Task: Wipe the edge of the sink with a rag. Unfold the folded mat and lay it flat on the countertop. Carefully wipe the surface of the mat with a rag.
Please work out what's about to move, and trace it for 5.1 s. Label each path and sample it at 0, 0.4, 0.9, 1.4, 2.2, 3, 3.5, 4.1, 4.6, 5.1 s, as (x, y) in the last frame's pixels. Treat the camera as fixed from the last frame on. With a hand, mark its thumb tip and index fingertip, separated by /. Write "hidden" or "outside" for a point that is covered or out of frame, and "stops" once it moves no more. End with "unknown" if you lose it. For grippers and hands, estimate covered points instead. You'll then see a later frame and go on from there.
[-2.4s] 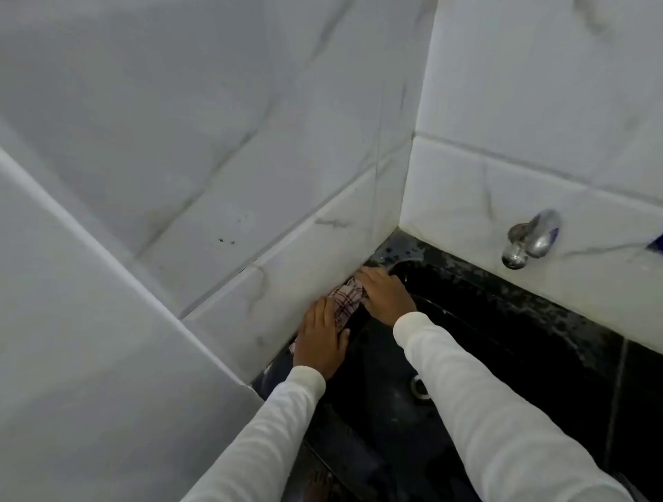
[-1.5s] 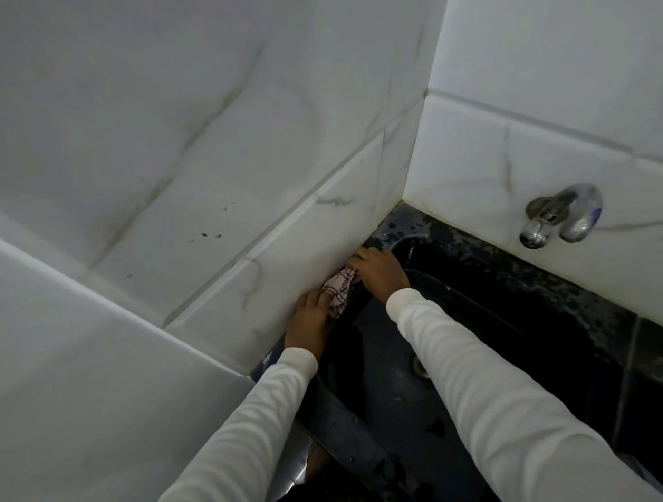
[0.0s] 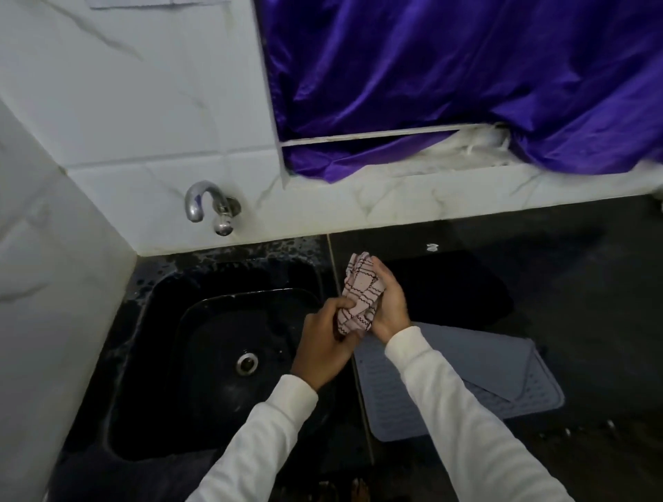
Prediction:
pink checkered rag: (359, 294) (452, 304) (558, 317) (557, 347) (566, 334) (566, 334) (566, 334) (552, 324) (447, 306) (376, 306)
blue-gray silicone drying mat: (456, 383) (456, 383) (456, 383) (456, 383) (446, 365) (447, 355) (446, 356) (449, 354) stops
left hand: (359, 331)/(355, 307) (460, 331)/(449, 313) (588, 349)/(575, 328) (603, 368)/(592, 358) (357, 335)/(358, 311) (365, 303)/(365, 301) (365, 313)/(360, 295) (377, 350)/(366, 326) (363, 332)/(356, 309) (363, 341)/(355, 315)
right hand: (369, 265)/(361, 261) (449, 274)/(452, 255) (553, 291)/(556, 262) (550, 326)/(542, 300) (527, 382)/(504, 363) (502, 294)/(500, 291) (502, 301)/(501, 285) (568, 352)/(556, 325) (448, 299)/(441, 276) (367, 326)/(363, 299)

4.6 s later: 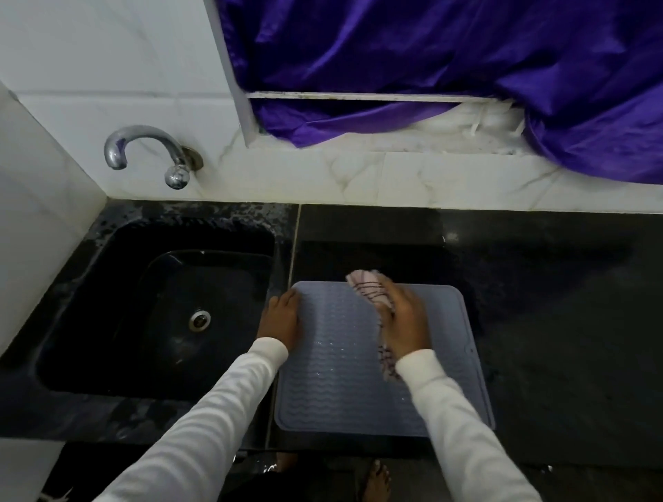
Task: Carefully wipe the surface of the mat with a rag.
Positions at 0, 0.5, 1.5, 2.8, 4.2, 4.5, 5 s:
pink checkered rag: (378, 305) (321, 290) (376, 272) (438, 316) (417, 324) (438, 325) (351, 302)
right hand: (381, 298)/(379, 271) (306, 309)/(309, 280) (380, 277)/(381, 261) (453, 298)/(453, 287) (426, 307)/(421, 298) (452, 303)/(455, 291) (355, 291)/(356, 275)

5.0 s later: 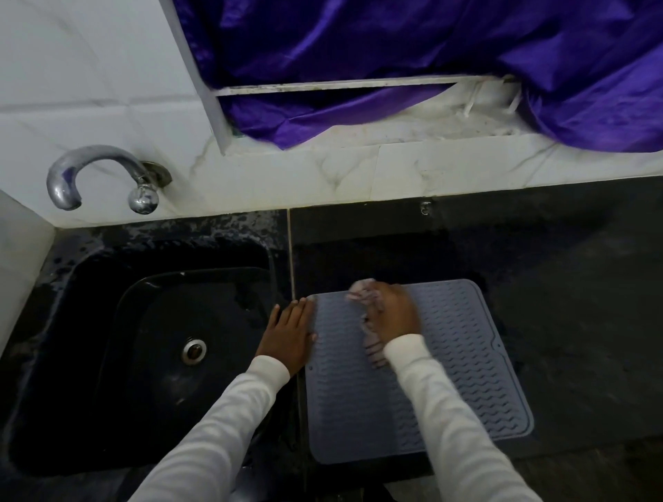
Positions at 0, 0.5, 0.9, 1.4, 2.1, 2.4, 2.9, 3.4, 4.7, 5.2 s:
pink checkered rag: (369, 316) (363, 332) (458, 317) (338, 321) (443, 327) (464, 322) (345, 327) (468, 315) (472, 318) (393, 312)
left hand: (313, 333)/(309, 301) (314, 330)/(306, 298) (312, 334)/(306, 300) (314, 339)/(309, 298) (311, 336)/(306, 298) (314, 337)/(309, 298) (311, 334)/(308, 302) (310, 333)/(308, 298) (315, 348)/(310, 298) (318, 347)/(311, 297)
right hand: (372, 305)/(369, 286) (365, 315)/(358, 293) (471, 301)/(461, 286) (343, 320)/(337, 305) (454, 306)/(447, 293) (472, 301)/(469, 291) (321, 356)/(318, 318) (468, 310)/(474, 294) (481, 307)/(485, 299) (397, 314)/(395, 292)

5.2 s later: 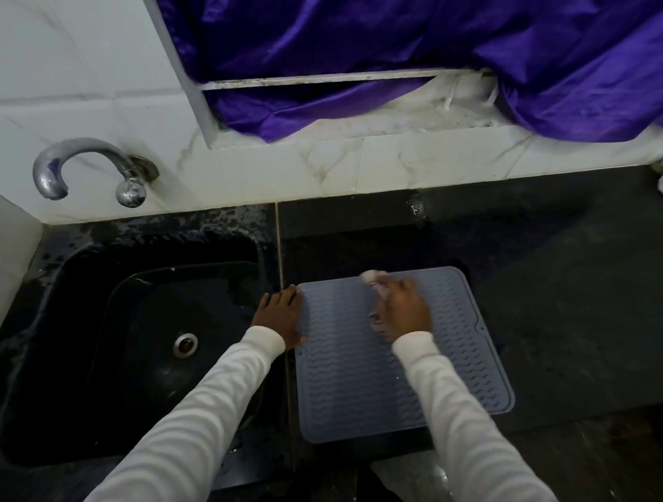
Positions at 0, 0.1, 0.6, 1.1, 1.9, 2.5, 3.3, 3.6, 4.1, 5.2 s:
pink checkered rag: (378, 298) (325, 312) (369, 311) (452, 314) (373, 295) (441, 287) (344, 306) (446, 301) (457, 292) (414, 310)
right hand: (381, 300)/(379, 278) (332, 321)/(328, 296) (378, 313)/(378, 298) (469, 298)/(469, 290) (383, 304)/(377, 286) (432, 297)/(451, 276) (353, 326)/(350, 288) (450, 313)/(452, 291) (460, 292)/(461, 280) (424, 322)/(417, 298)

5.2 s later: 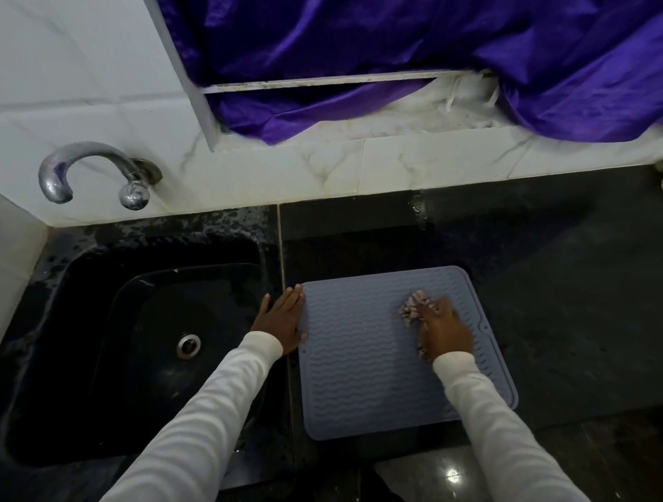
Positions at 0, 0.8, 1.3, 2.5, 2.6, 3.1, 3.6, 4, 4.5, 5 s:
pink checkered rag: (416, 312) (314, 325) (393, 316) (343, 331) (370, 329) (471, 315) (309, 339) (352, 337) (472, 318) (317, 345)
left hand: (305, 329)/(302, 290) (307, 337)/(297, 291) (305, 337)/(299, 292) (311, 357)/(299, 292) (311, 356)/(300, 292) (311, 354)/(299, 292) (309, 350)/(300, 292) (309, 355)/(299, 292) (311, 355)/(299, 292) (308, 361)/(299, 292)
right hand: (426, 323)/(419, 299) (319, 340)/(317, 313) (400, 330)/(396, 301) (352, 361)/(342, 318) (379, 345)/(367, 315) (475, 327)/(474, 305) (306, 363)/(305, 337) (363, 360)/(350, 321) (478, 330)/(474, 311) (321, 392)/(307, 342)

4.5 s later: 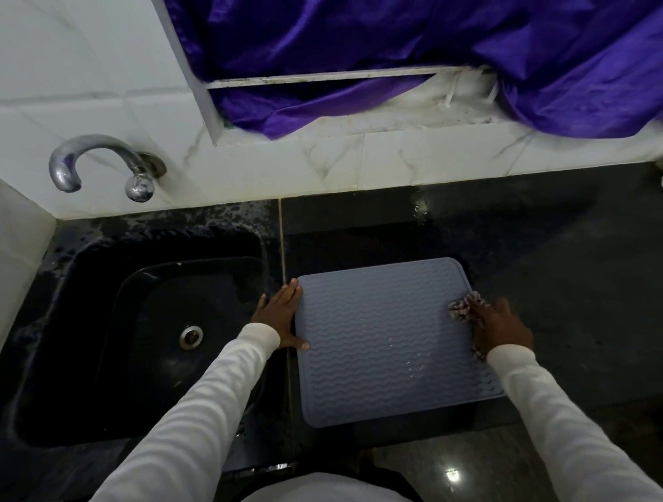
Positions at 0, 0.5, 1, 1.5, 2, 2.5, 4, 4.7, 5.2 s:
pink checkered rag: (468, 311) (315, 335) (411, 324) (463, 317) (323, 323) (427, 306) (432, 311) (357, 324) (379, 330)
right hand: (473, 322)/(470, 303) (318, 381)/(306, 332) (418, 336)/(407, 308) (468, 327)/(466, 313) (317, 344)/(317, 307) (438, 317)/(434, 296) (437, 324)/(433, 297) (365, 331)/(355, 313) (394, 347)/(384, 316)

